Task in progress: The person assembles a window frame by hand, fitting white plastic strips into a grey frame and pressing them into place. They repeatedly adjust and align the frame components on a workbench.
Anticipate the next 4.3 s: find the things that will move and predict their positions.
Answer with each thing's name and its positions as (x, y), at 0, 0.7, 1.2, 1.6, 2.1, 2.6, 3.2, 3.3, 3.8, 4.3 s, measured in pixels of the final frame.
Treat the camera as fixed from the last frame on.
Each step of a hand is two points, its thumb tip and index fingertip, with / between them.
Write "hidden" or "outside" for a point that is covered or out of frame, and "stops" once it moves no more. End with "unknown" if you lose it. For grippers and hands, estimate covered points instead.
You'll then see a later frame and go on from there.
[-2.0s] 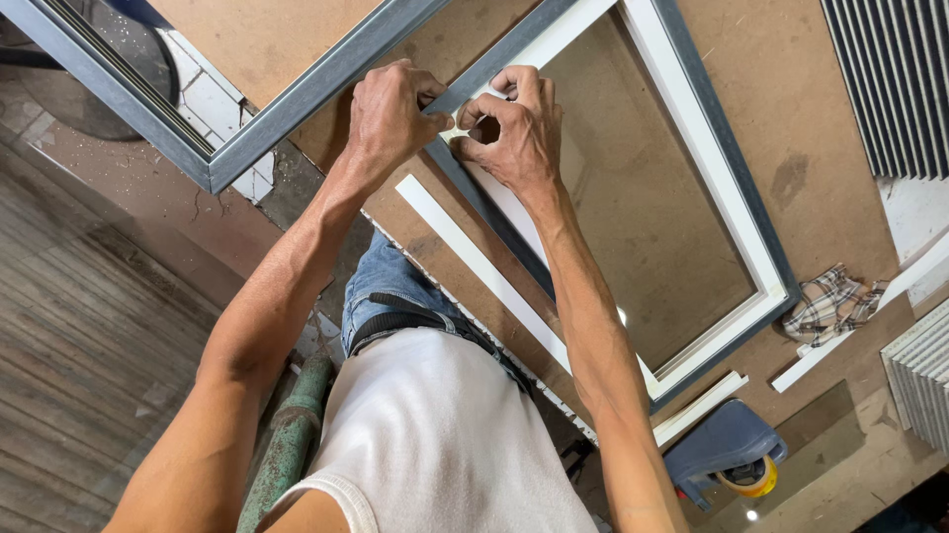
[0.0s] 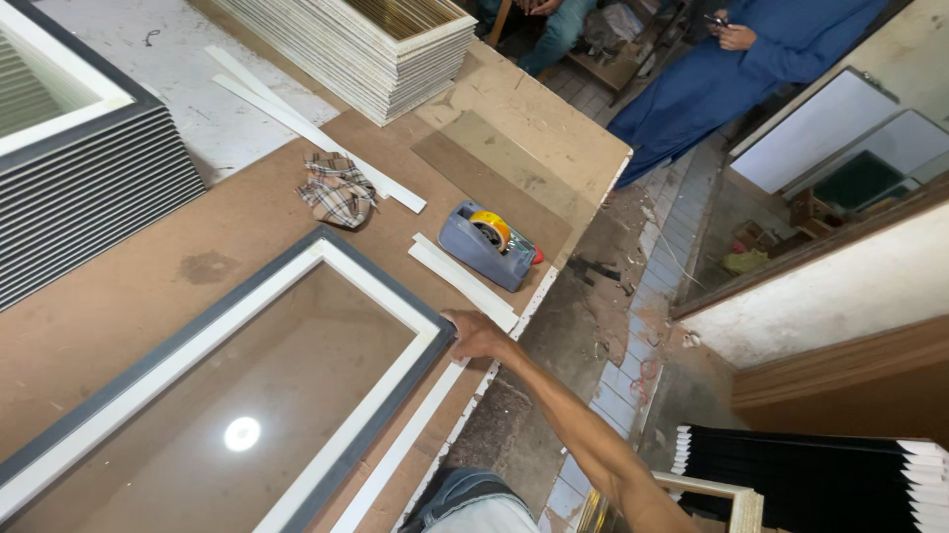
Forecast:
grey frame with white lining and glass: (222, 407) (207, 462) (209, 442) (144, 463) (144, 463) (144, 463) (144, 463) (144, 463) (158, 448) (154, 445)
grey rectangular frame: hidden hidden hidden hidden outside outside (134, 447) (159, 450) stops
left hand: (60, 457)/(37, 462) outside unknown
right hand: (454, 343)/(445, 299) (439, 341)/(434, 319) (433, 339)/(428, 321) (431, 354)/(419, 327) (323, 395)/(309, 375) (285, 387)/(262, 359) (366, 311)/(362, 281) (368, 314)/(368, 283) (396, 347)/(389, 323) (396, 347)/(397, 324)

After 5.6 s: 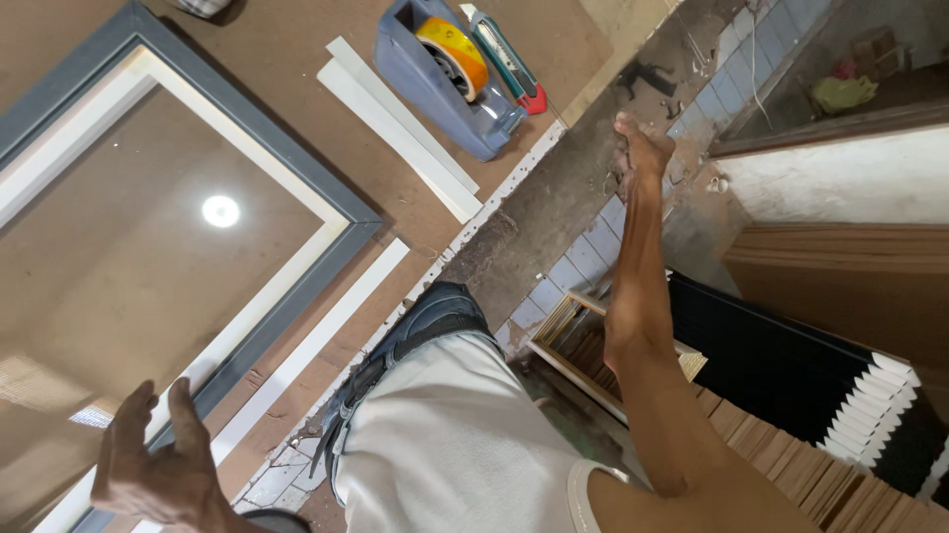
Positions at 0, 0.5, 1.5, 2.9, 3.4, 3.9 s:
clear glass pane: (608, 67) (624, 75) (229, 212) (35, 388) outside outside
left hand: (175, 411)/(148, 408) (238, 345)/(218, 339) unknown
right hand: (620, 119)/(629, 121) (670, 145)/(665, 145) (599, 121)/(604, 119) (276, 201)/(271, 164) (280, 177)/(270, 144) (278, 195)/(259, 145)

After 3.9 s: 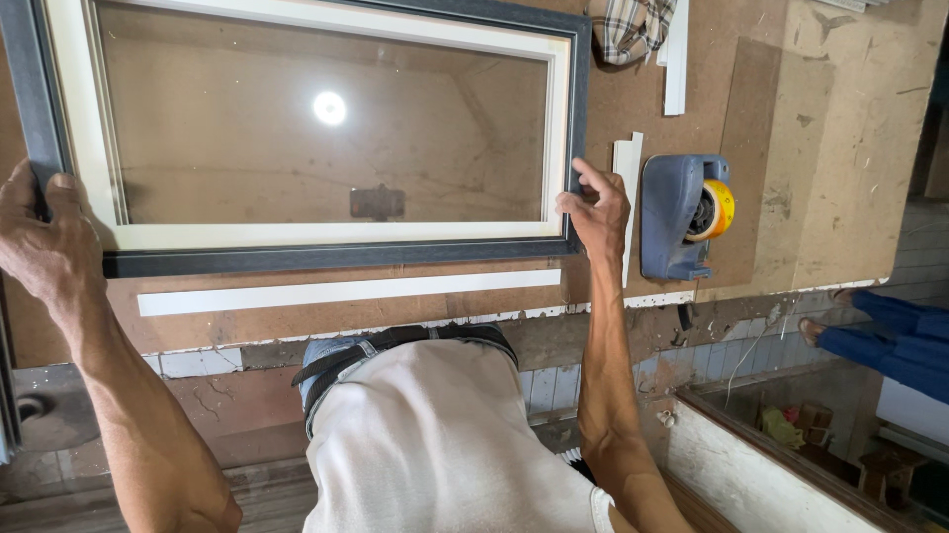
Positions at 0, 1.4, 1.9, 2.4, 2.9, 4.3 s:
clear glass pane: (319, 126) (355, 137) stops
plaid cloth: (632, 27) (539, 129) (467, 98) (135, 154) (526, 196) hidden
left hand: (56, 207)/(65, 184) (66, 187)/(90, 193) (96, 213)/(88, 207) (41, 238)/(97, 222) (87, 174)/(101, 183) (70, 186)/(93, 189)
right hand: (560, 193)/(581, 158) (555, 134)/(563, 100) (426, 121)/(452, 49) (87, 207)/(70, 129) (489, 206)/(514, 162) unknown

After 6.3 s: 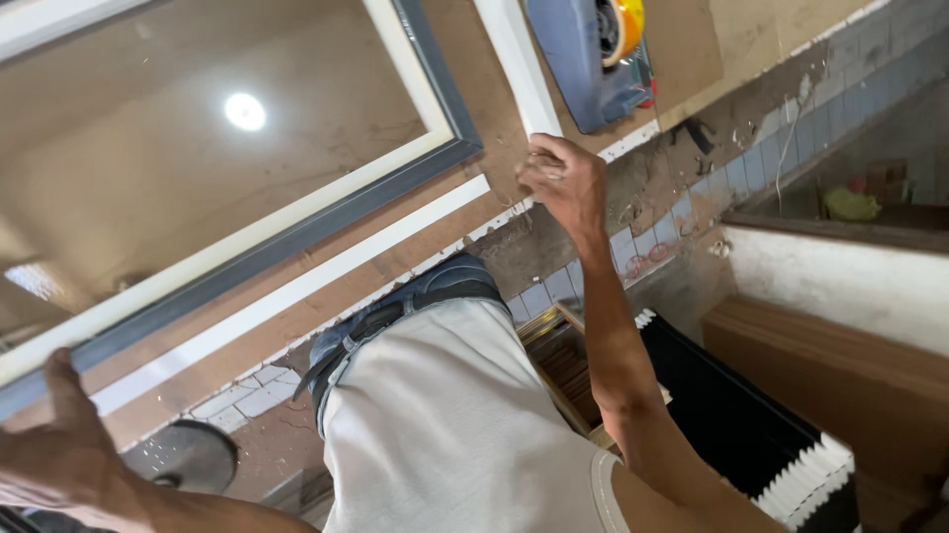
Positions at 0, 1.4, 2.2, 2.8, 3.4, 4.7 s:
long white plastic strip: (289, 293) (294, 290) (290, 283) (212, 83) outside hidden
left hand: (73, 376)/(16, 396) (340, 272)/(333, 256) (336, 267)/(332, 261) (24, 156)/outside outside (286, 284)/(274, 269)
right hand: (523, 169)/(534, 138) (482, 201)/(479, 180) (483, 200)/(484, 189) outside outside (474, 190)/(473, 176)

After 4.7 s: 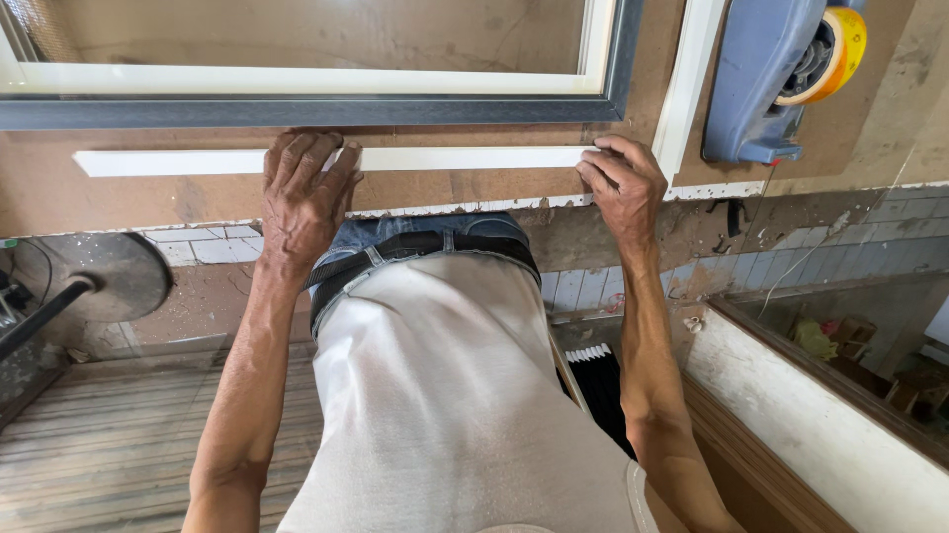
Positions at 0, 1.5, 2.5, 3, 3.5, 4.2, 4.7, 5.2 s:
grey frame with white lining and glass: (304, 30) (304, 30) outside (303, 3) outside stops
grey rectangular frame: (304, 30) (304, 30) outside (303, 3) outside stops
long white plastic strip: (338, 158) (318, 99) (293, 98) stops
short white plastic strip: (688, 81) (688, 81) (688, 81) (688, 81) (688, 81) (729, 61) (625, 52) (570, 25)
short white plastic strip: hidden hidden hidden hidden hidden (705, 73) (616, 63) (546, 14)
left hand: (357, 174)/(355, 153) (84, 114)/outside unknown
right hand: (579, 168)/(587, 153) (565, 107)/(573, 88) (580, 135)/(602, 112) (589, 125)/(599, 99) (663, 153)/(693, 137) (690, 170)/(709, 162) (590, 178)/(587, 160) (571, 148)/(570, 130)

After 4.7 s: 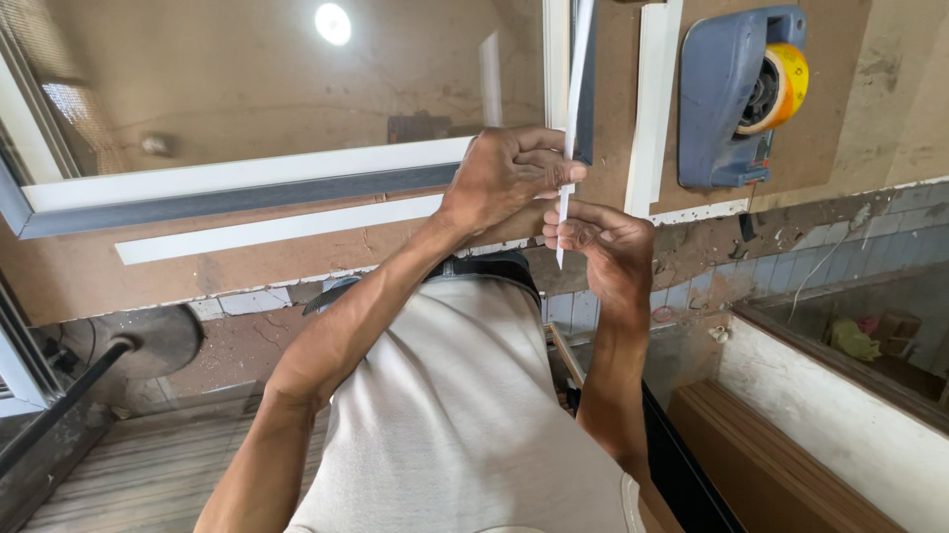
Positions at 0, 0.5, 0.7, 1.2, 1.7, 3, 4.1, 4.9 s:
short white plastic strip: (575, 118) (534, 100) (577, 55) (549, 12) (533, 2) (545, 48) stops
short white plastic strip: (575, 121) (506, 91) (439, 76) (139, 52) (36, 81) outside hidden hidden
left hand: (573, 174)/(561, 144) (515, 138)/(522, 131) (444, 111)/(448, 131) (173, 77)/(101, 22) (82, 106)/outside (8, 78)/outside (365, 132)/(351, 119) (498, 186)/(497, 182)
right hand: (566, 223)/(563, 205) (544, 198)/(543, 180) (552, 153)/(564, 135) (523, 98)/(553, 72) (517, 110)/(546, 80) (511, 141)/(525, 126) (756, 170)/(748, 167) (773, 205)/(772, 198)

